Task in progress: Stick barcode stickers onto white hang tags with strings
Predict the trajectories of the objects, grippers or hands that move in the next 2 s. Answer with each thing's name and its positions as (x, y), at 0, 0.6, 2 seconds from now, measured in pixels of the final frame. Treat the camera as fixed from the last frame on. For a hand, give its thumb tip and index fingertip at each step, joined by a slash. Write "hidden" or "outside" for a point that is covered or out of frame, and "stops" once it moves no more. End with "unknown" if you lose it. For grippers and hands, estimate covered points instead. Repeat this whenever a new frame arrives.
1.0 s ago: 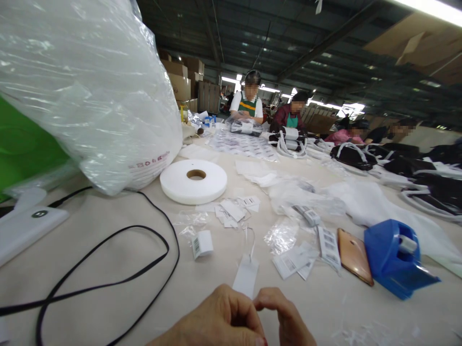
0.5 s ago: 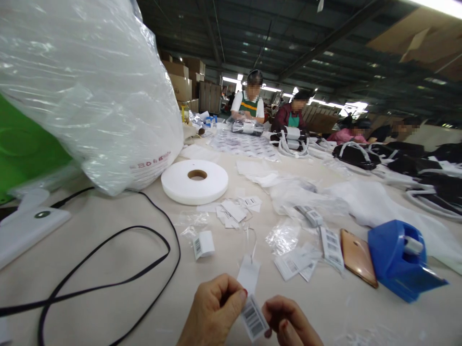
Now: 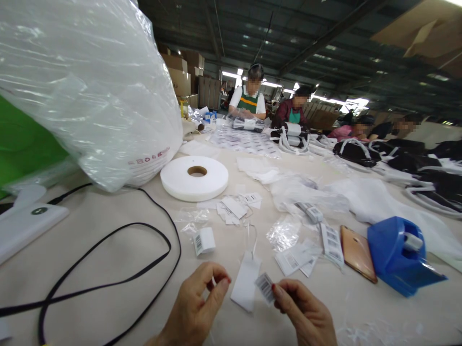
barcode sticker: (266, 288) (248, 279) (245, 282)
left hand: (225, 278)/(229, 285) (239, 320)/(240, 325) (241, 326)/(239, 325)
right hand: (275, 286)/(274, 295) (254, 270)/(258, 282) (250, 275)/(252, 286)

